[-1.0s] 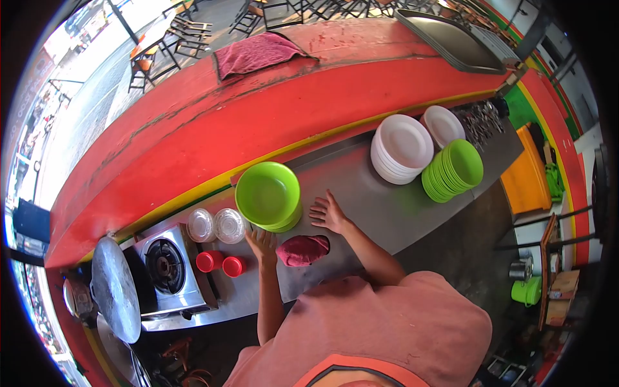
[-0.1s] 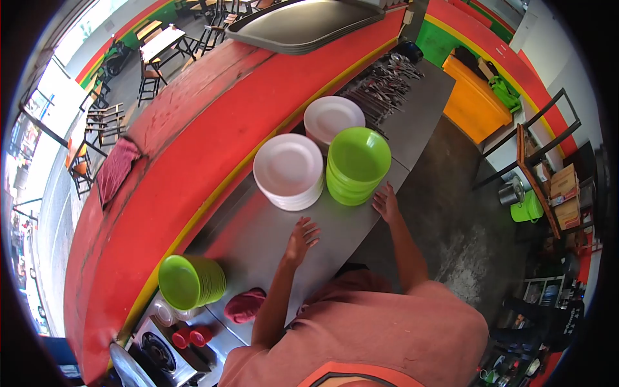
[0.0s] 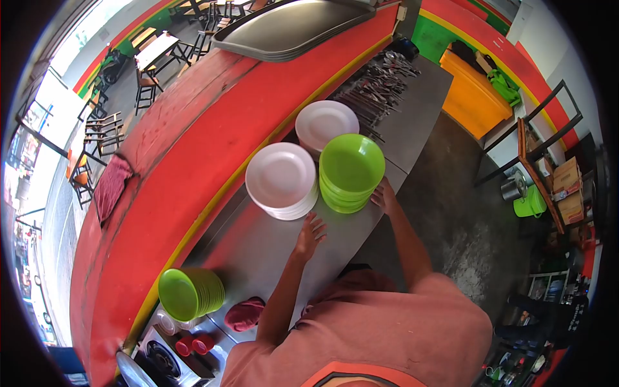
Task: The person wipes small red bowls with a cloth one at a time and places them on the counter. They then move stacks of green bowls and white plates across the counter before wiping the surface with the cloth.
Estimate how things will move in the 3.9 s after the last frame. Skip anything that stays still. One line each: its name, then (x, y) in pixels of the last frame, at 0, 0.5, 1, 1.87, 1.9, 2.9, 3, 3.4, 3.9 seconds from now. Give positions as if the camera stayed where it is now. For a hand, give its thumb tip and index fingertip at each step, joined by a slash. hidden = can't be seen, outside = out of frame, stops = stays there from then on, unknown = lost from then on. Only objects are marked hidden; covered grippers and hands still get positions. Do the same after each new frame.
stack of green bowls: (350, 171) (349, 172) (350, 193) (266, 256) (264, 255) (226, 237) stops
crumpled dark pink cloth: (244, 314) (244, 314) (244, 314) (244, 314) (244, 314) (244, 314) (244, 314) (246, 310) (254, 305)
left hand: (307, 214)/(315, 214) (315, 183)/(328, 178) (311, 200)/(325, 194) (230, 262)/(249, 252) (227, 262)/(246, 253) (203, 255)/(214, 244) (208, 261)/(216, 254) (243, 306)/(223, 306) (239, 307)/(234, 306)
right hand: (379, 176)/(376, 179) (359, 163)/(354, 160) (359, 178)/(354, 175) (285, 241)/(282, 235) (280, 239)/(277, 234) (245, 222)/(244, 217) (252, 227)/(252, 225) (268, 263)/(267, 263) (268, 285)/(270, 277)

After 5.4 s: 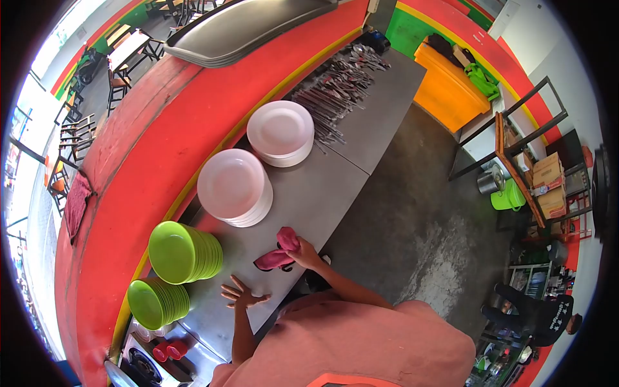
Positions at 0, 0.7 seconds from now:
crumpled dark pink cloth: (279, 252) (326, 213)
left hand: (272, 297)/(229, 278) (275, 279)/(236, 273)
right hand: (286, 251)/(293, 239) (335, 207)/(340, 199)

